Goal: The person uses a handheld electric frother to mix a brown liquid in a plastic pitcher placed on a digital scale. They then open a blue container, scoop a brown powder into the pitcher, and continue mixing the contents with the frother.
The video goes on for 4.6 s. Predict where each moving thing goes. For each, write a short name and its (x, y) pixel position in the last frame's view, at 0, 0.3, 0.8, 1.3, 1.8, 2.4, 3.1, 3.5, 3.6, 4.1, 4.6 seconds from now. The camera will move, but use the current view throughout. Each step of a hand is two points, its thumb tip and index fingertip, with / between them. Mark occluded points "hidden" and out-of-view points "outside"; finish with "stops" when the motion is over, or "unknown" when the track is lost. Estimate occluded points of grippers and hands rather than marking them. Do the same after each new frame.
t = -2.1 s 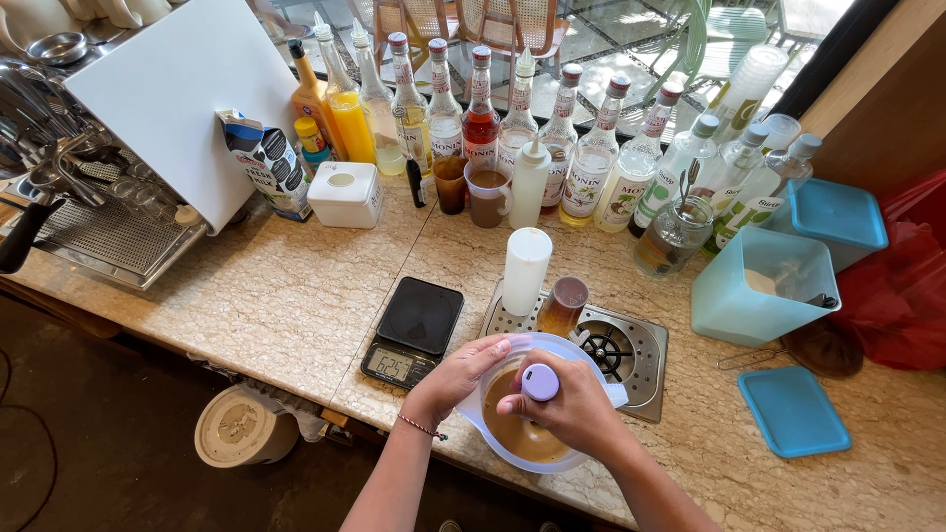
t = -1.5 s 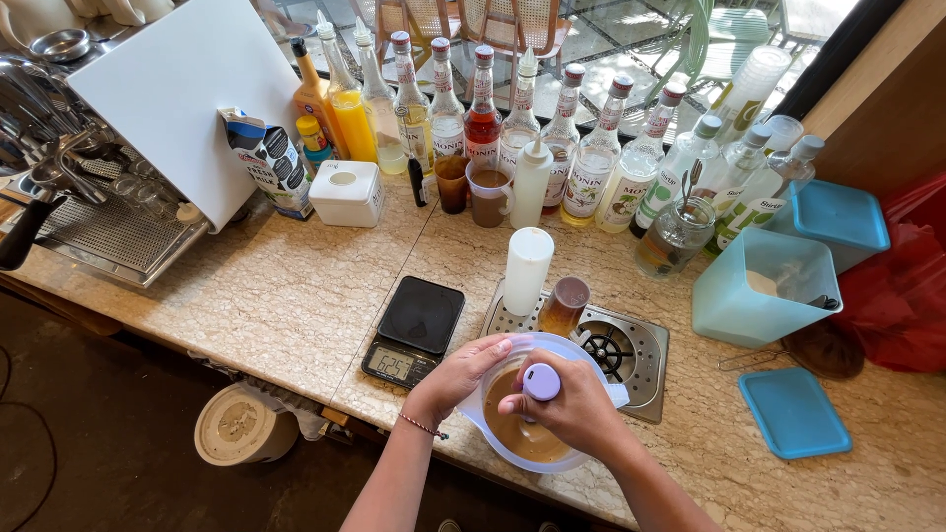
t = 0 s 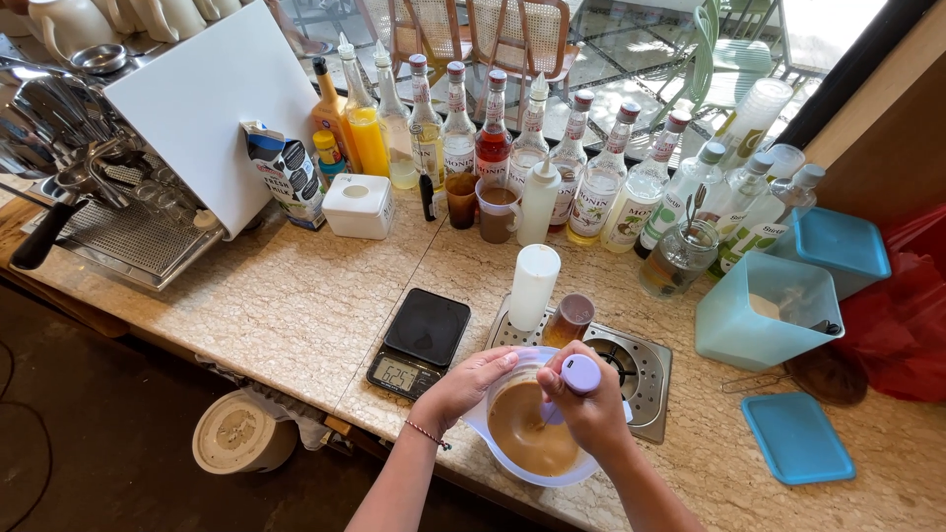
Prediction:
purple handheld frother: (572, 384) (577, 381) (558, 368) (523, 401) (563, 408) (561, 396) (578, 383) (574, 383) (574, 382) (578, 378) (584, 380)
right hand: (534, 374)/(549, 383) (542, 369)/(558, 376) (529, 360)/(540, 361) (505, 390)/(514, 389) (538, 394)/(552, 398) (535, 388)/(544, 386) (552, 373)/(557, 369) (540, 374)/(551, 369) (539, 373)/(550, 369) (548, 361)/(557, 365) (554, 364)/(560, 362)

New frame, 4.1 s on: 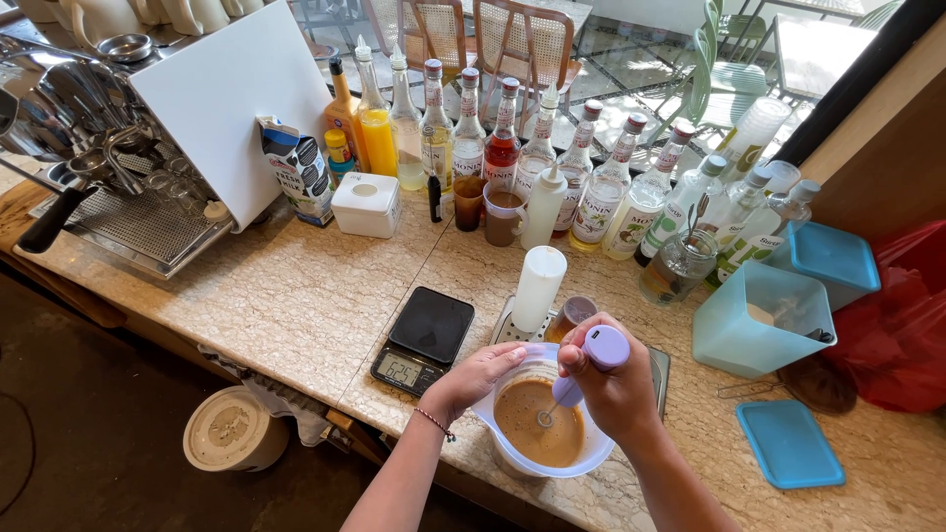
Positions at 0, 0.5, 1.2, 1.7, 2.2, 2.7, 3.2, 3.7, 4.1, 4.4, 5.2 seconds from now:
purple handheld frother: (591, 364) (596, 365) (638, 363) (766, 376) (738, 371) (649, 299) stops
translucent plastic measuring pitcher: (541, 414) (540, 414) (536, 413) (537, 410) (537, 396) (543, 391) (542, 394) (532, 403) (446, 296) (431, 279) (430, 257)
left hand: (525, 351)/(545, 354) (526, 350)/(547, 352) (531, 352)/(550, 352) (534, 349)/(551, 351) (522, 349)/(541, 349) (535, 343)/(552, 347) (524, 326)/(545, 332) (352, 357)/(364, 355) (405, 381)/(357, 335) (413, 390)/(361, 347) (415, 398)/(381, 365)
right hand: (561, 348)/(569, 354) (568, 350)/(572, 351) (611, 351)/(611, 345) (822, 374)/(837, 340) (710, 370)/(691, 340) (619, 320)/(622, 318) (652, 392)/(642, 384) (593, 439)/(593, 425) (444, 317)/(450, 317) (418, 294)/(427, 297) (730, 465)/(749, 454)

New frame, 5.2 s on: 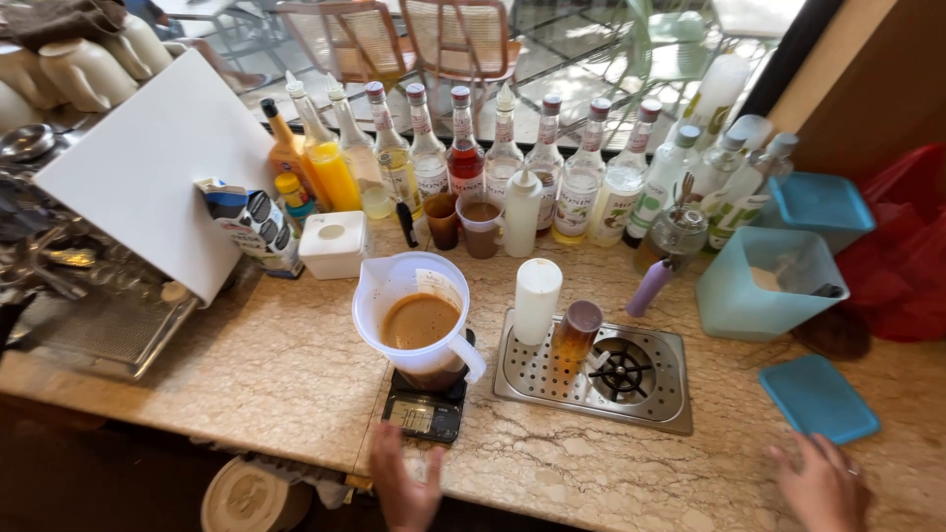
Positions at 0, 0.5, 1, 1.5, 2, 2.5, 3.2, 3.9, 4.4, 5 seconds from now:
light blue container of powder: (766, 284) (766, 284) (775, 280) (777, 327) (797, 431) (815, 430) (815, 430) (835, 429) (846, 418) (844, 426)
blue square lid: (817, 399) (817, 399) (817, 399) (889, 449) (905, 487) outside outside (818, 431) (815, 426) (807, 436)
left hand: (440, 451)/(396, 425) (871, 441)/(866, 442) (799, 297)/(787, 293) (768, 357)/(758, 352) (747, 446)/(743, 445) unknown
right hand: (775, 448)/(791, 432) (802, 461)/(845, 435) (840, 468)/(862, 446) outside outside outside outside (877, 493)/(891, 478) (886, 486)/(888, 483) (926, 485)/(922, 475)

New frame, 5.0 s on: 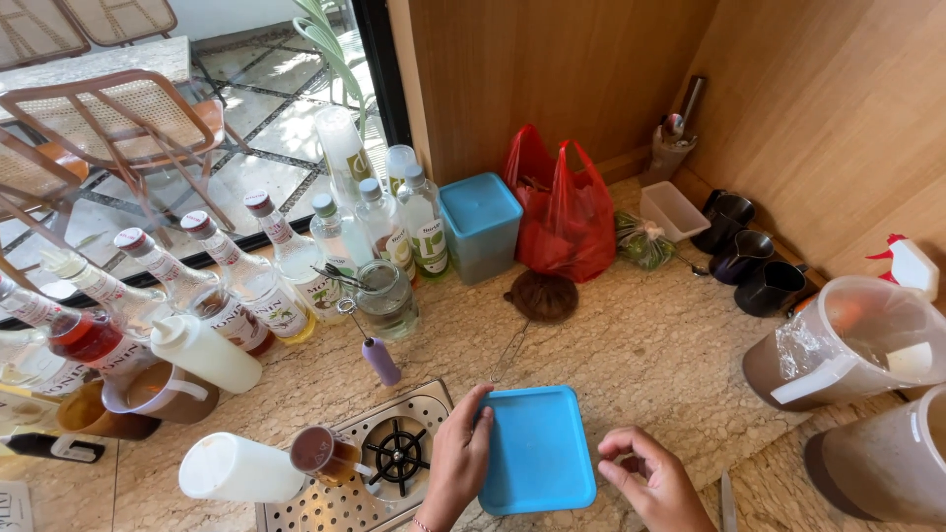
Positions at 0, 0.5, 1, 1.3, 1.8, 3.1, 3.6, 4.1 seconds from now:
light blue container of powder: (529, 457) (528, 452) (524, 459) (525, 457) (529, 463) (519, 435) (515, 458) (532, 448)
blue square lid: (535, 449) (532, 441) (527, 440) (529, 444) (533, 449) (520, 426) (518, 446) (533, 434)
left hand: (489, 409)/(494, 387) (481, 399)/(497, 395) (479, 401)/(496, 397) (477, 400)/(496, 398) (478, 401)/(497, 399) (509, 464)/(503, 424) (495, 512)/(491, 428) (488, 487)/(494, 451)
right hand: (604, 462)/(600, 452) (603, 462)/(604, 450) (566, 449)/(566, 457) (547, 462)/(555, 445) (594, 421)/(600, 427) unknown

